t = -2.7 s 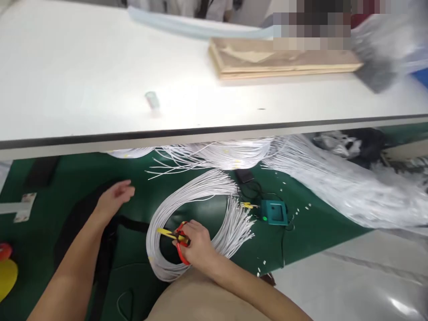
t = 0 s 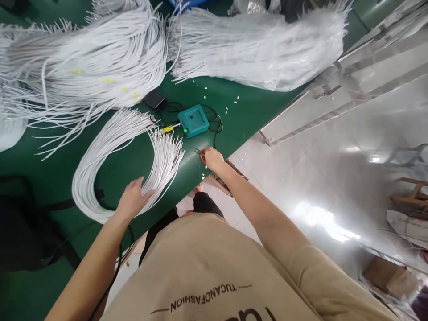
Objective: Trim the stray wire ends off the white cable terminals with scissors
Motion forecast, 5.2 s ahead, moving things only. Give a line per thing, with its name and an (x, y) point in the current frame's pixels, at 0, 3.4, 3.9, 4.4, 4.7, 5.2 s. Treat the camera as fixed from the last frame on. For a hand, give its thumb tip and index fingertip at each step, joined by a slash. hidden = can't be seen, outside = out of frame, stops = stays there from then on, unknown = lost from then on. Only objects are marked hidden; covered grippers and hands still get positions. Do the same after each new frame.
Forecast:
large looped bundle of white cables: (126, 166) hidden (150, 188) (133, 204) (124, 206) (120, 204)
cardboard box of wire scraps: hidden (214, 182) (214, 187) (214, 195) stops
right hand: (201, 158)/(204, 153) (201, 202)/(203, 200) unknown

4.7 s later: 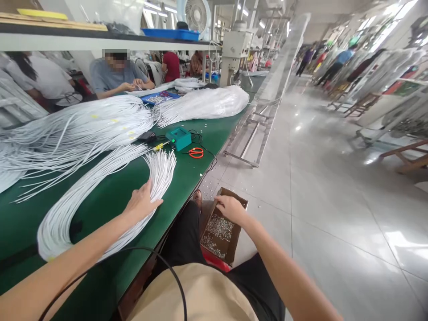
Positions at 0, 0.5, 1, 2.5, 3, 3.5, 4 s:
red-handled scissors: (195, 153) (195, 153) (195, 153) (226, 213) (238, 255) (238, 251) (236, 249)
large looped bundle of white cables: (107, 203) (102, 197) (109, 184) (114, 201) (119, 209) (121, 207) (115, 206)
teal box-shaped device: (179, 138) (179, 138) (177, 138) (194, 133) stops
left hand: (160, 198)/(149, 181) (153, 212)/(153, 195) (156, 215)/(155, 192) (157, 208)/(151, 189) (216, 194)/(211, 172) (167, 197)/(149, 184) (154, 183)/(143, 171)
right hand: (219, 205)/(214, 198) (192, 147)/(186, 140) (183, 142)/(169, 129) (230, 215)/(229, 211) (242, 250)/(244, 250) (241, 247)/(243, 247) (239, 246)/(241, 246)

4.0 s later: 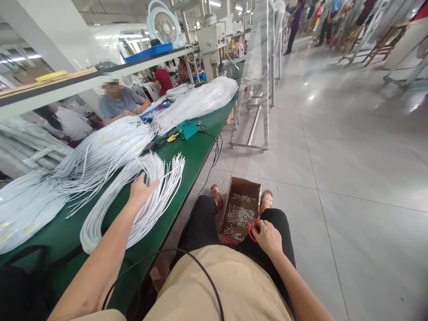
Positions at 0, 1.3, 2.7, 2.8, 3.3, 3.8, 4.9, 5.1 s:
red-handled scissors: (253, 230) (253, 230) (226, 200) (227, 203) (225, 223) (222, 225) (225, 228) (234, 217)
large looped bundle of white cables: (128, 203) (155, 183) stops
small bunch of white cables: hidden (183, 194) (203, 195) (204, 197) (202, 200) (203, 202) (204, 204) (204, 205)
left hand: (158, 180)/(148, 173) (186, 200)/(187, 200) (218, 196)/(218, 192) (218, 199)/(218, 196) (217, 203)/(212, 200) (217, 206)/(212, 200) (216, 205)/(213, 203) (215, 206)/(213, 204)
right hand: (254, 226)/(258, 226) (253, 228)/(257, 228) (215, 189)/(216, 196) (216, 191)/(217, 199) (218, 211)/(224, 221) (218, 217)/(224, 226) (220, 219)/(224, 227) (221, 207)/(220, 210)

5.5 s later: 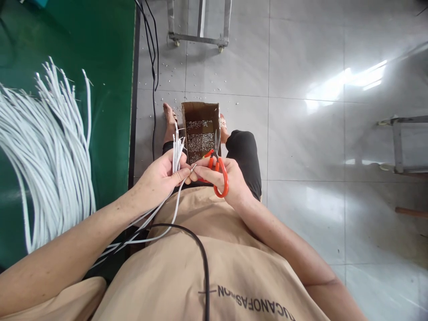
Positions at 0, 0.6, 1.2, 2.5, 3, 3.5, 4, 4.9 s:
red-handled scissors: (218, 169) (217, 170) (214, 172) (216, 171) (217, 161) (208, 176) (205, 178) (206, 180)
right hand: (197, 169)/(197, 174) (197, 168)/(192, 171) (194, 172)/(195, 173) (197, 164)/(196, 165) (195, 155)/(195, 158) (195, 171)/(207, 179) (198, 175)/(207, 178) (201, 177)/(209, 182)

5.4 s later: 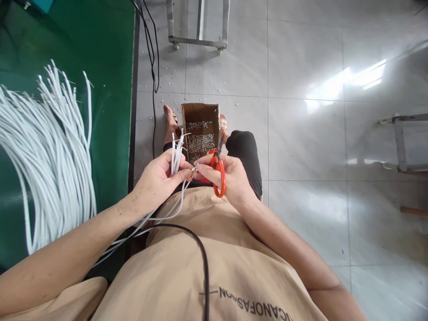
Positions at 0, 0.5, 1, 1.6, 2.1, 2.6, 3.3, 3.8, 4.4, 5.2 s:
red-handled scissors: (218, 168) (211, 170) (218, 169) (222, 166) (253, 162) (261, 199) (262, 201) (259, 155) (214, 160) (202, 173)
left hand: (193, 169)/(188, 167) (199, 175)/(185, 169) (194, 172)/(188, 169) (191, 167)/(181, 162) (190, 166)/(180, 162) (192, 167)/(184, 163) (187, 154)/(187, 154) (188, 159)/(181, 162) (192, 166)/(184, 161) (190, 165)/(178, 158)
right hand: (198, 166)/(198, 165) (195, 168)/(195, 172) (196, 167)/(195, 171) (206, 159)/(205, 162) (242, 154)/(239, 157) (256, 189)/(251, 195) (253, 189)/(248, 191) (245, 148)/(243, 154) (190, 154)/(191, 160) (195, 169)/(206, 173)

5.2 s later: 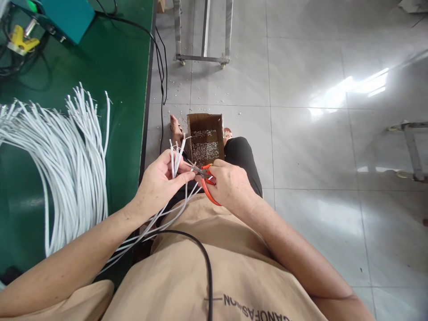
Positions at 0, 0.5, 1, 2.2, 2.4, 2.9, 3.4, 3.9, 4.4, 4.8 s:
red-handled scissors: (207, 180) (206, 181) (223, 172) (219, 182) (234, 160) (223, 159) (226, 164) (203, 179) stops
left hand: (195, 173)/(184, 166) (194, 174)/(185, 167) (197, 173)/(187, 170) (195, 171)/(189, 164) (191, 164)/(196, 162) (195, 170)/(191, 167) (194, 171)/(178, 169) (193, 170)/(178, 169) (193, 171)/(178, 171) (193, 172)/(179, 174)
right hand: (200, 176)/(210, 181) (200, 178)/(210, 180) (202, 171)/(200, 171) (199, 173)/(203, 180) (216, 151)/(212, 149) (203, 153)/(200, 158) (209, 154)/(209, 172) (193, 175)/(203, 180) (195, 176)/(205, 182) (198, 177)/(206, 180)

